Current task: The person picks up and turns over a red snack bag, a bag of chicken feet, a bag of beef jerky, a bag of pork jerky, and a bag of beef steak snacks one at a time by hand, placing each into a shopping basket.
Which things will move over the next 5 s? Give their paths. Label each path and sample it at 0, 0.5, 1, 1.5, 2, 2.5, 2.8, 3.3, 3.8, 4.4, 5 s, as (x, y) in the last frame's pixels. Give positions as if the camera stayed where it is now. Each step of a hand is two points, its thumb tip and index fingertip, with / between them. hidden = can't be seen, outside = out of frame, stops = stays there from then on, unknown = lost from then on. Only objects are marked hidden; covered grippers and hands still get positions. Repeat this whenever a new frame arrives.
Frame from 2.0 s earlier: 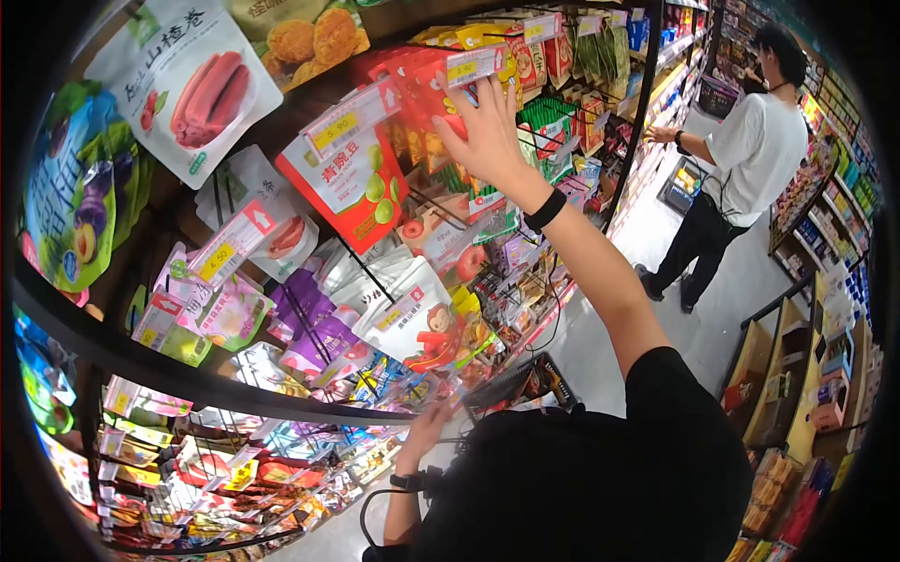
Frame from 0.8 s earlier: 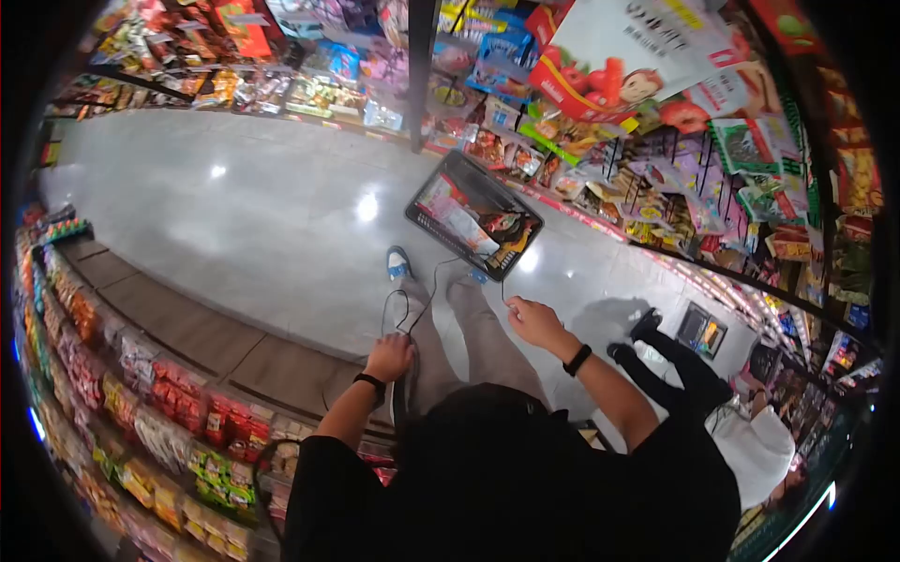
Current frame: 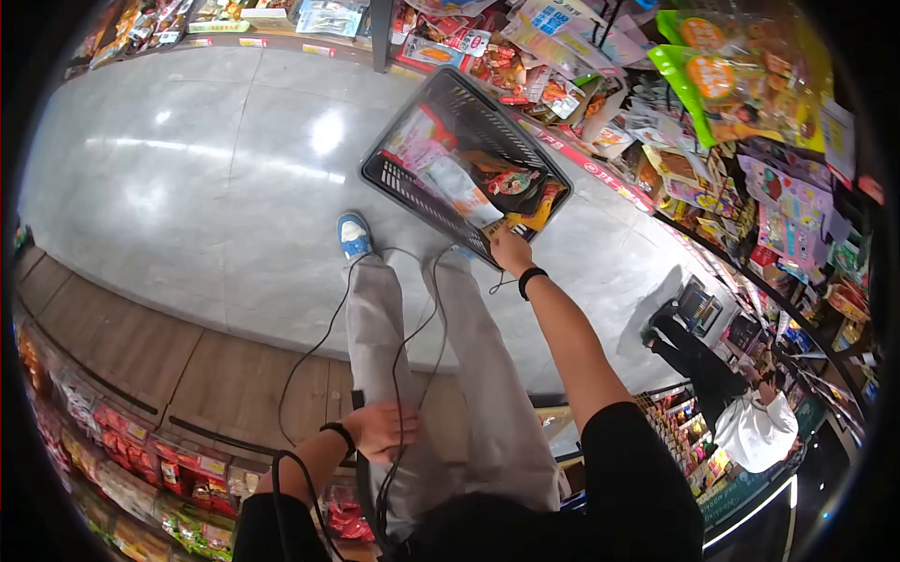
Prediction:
peach and white chicken feet bag: (461, 190) (457, 186) (453, 201) (591, 472) hidden hidden hidden hidden hidden hidden hidden
left hand: (393, 454)/(415, 436) (409, 447)/(432, 433) (407, 450)/(431, 433) (382, 424)/(390, 396) unknown
right hand: (494, 241)/(498, 239) (481, 198)/(489, 187) (470, 226)/(474, 228) (650, 450)/(656, 460) unknown

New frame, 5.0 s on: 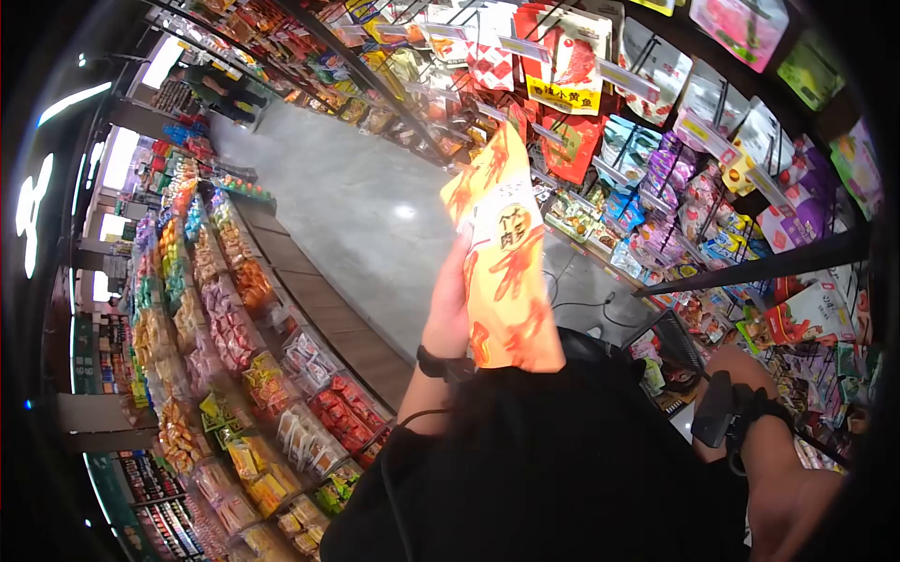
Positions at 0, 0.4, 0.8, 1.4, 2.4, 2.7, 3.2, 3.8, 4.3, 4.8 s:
peach and white chicken feet bag: (506, 253) (376, 200) (324, 194) (312, 127) (311, 111) (312, 116) (310, 125) (305, 117) (289, 59) (283, 22)
left hand: (467, 229)/(502, 220) (351, 190)/(361, 176) (300, 189)/(310, 180) (291, 116)/(299, 110) (293, 102)/(294, 105) (297, 103)/(297, 107) (296, 113)/(297, 116) (290, 106)/(290, 110) (267, 57)/(271, 58) (269, 22)/(273, 24)

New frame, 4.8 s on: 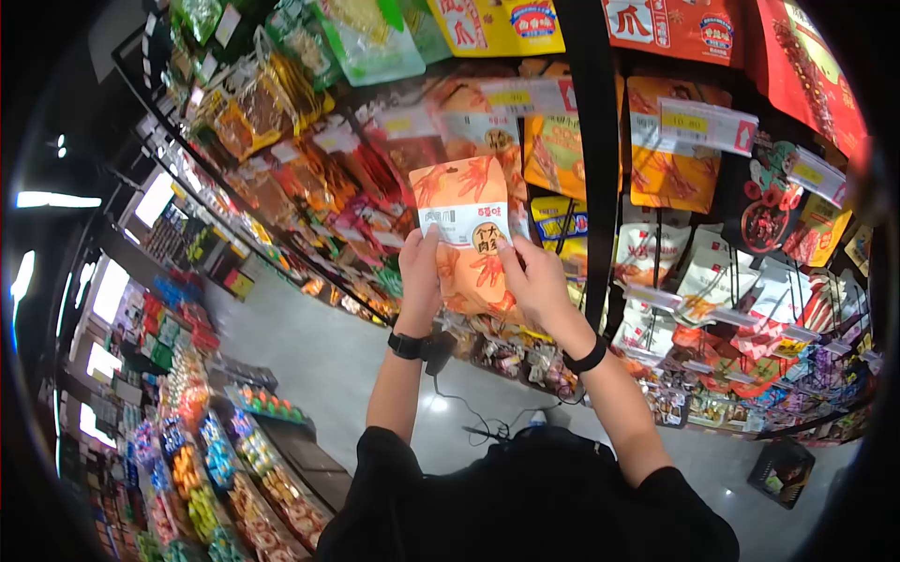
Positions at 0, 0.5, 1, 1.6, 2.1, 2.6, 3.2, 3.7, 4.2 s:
peach and white chicken feet bag: (467, 235) (447, 185) (438, 179) (452, 173) (485, 154) (485, 154) hidden hidden hidden
left hand: (430, 228)/(436, 232) (405, 189)/(411, 184) (406, 172)/(415, 174) (416, 156)/(424, 158) (434, 148)/(432, 141) (553, 344)/(562, 341) (628, 499)/(626, 493) (817, 479)/(811, 483) (763, 503)/(761, 502)
right hand: (500, 247)/(514, 261) (495, 194)/(500, 199) (477, 181)/(484, 193) (493, 169)/(497, 174) (499, 346)/(497, 333) (622, 517)/(621, 511) outside unknown

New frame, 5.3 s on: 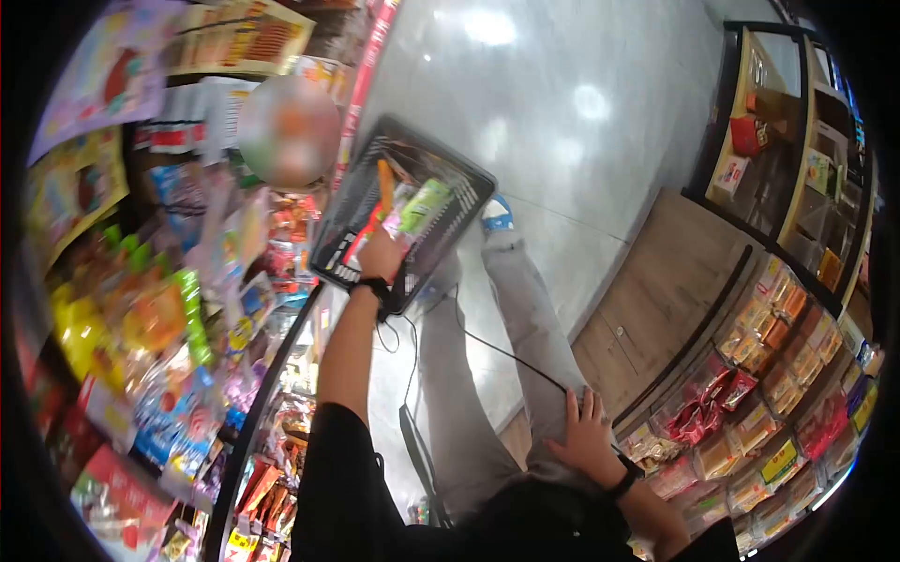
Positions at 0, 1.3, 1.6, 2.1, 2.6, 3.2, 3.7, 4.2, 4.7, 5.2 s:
orange beef jerky bag: (385, 190) hidden outside outside outside outside outside outside outside outside
left hand: (402, 234)/(375, 223) outside outside outside outside outside outside outside outside outside
right hand: (546, 444)/(573, 393) outside outside outside outside outside outside outside outside outside

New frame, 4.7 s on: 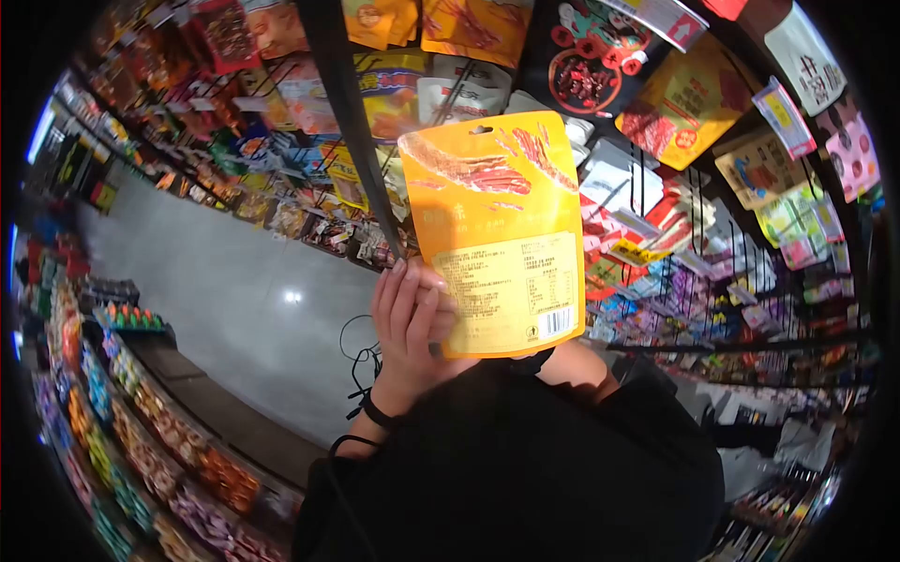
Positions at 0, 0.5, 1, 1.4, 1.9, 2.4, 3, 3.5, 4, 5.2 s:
orange beef jerky bag: (495, 235) (381, 242) (388, 231) (448, 225) (530, 210) (373, 180) (327, 49) outside outside outside
left hand: (484, 341)/(434, 293) (354, 373)/(345, 283) (307, 259)/(328, 257) (371, 241)/(392, 243) (470, 214)/(484, 226) (284, 183)/(297, 193) (251, 64)/(259, 75) (268, 32)/(278, 27) (260, 29)/(268, 20) (295, 14)/(310, 4)
right hand: (453, 254)/(432, 291) (395, 221)/(389, 242) (413, 255)/(400, 266) (499, 257)/(476, 245) (602, 236)/(579, 217) (384, 176)/(371, 176) (243, 79)/(267, 24) (256, 9)/outside (246, 15)/outside outside

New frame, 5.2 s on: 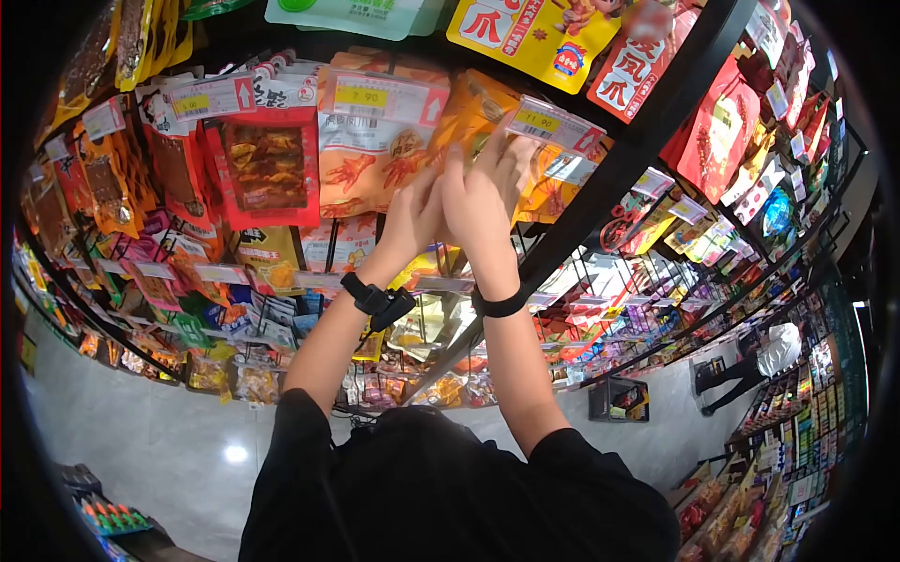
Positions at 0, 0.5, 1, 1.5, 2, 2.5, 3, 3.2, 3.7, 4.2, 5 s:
orange beef jerky bag: (485, 148) (493, 157) (473, 165) (473, 165) hidden hidden hidden hidden hidden hidden hidden
yellow pork jerky bag: hidden hidden hidden hidden hidden hidden hidden hidden (658, 397) (647, 393) (639, 393)
left hand: (446, 183)/(444, 170) (445, 287)/(441, 261) (550, 470)/(557, 472) (628, 527)/(622, 526) (698, 473)/(694, 484) (712, 442)/(710, 450) (692, 409)/(688, 411) (662, 422)/(660, 422) (665, 443)/(665, 444) stops
right hand: (454, 151)/(510, 124) (431, 165)/(480, 130) (559, 425)/(547, 409) (638, 512)/(629, 503) (716, 464)/(714, 453) (733, 423)/(731, 419) (734, 403)/(734, 402) (708, 411)/(705, 412) (660, 402)/(660, 400) (649, 397)/(650, 396) (634, 401)/(635, 396)

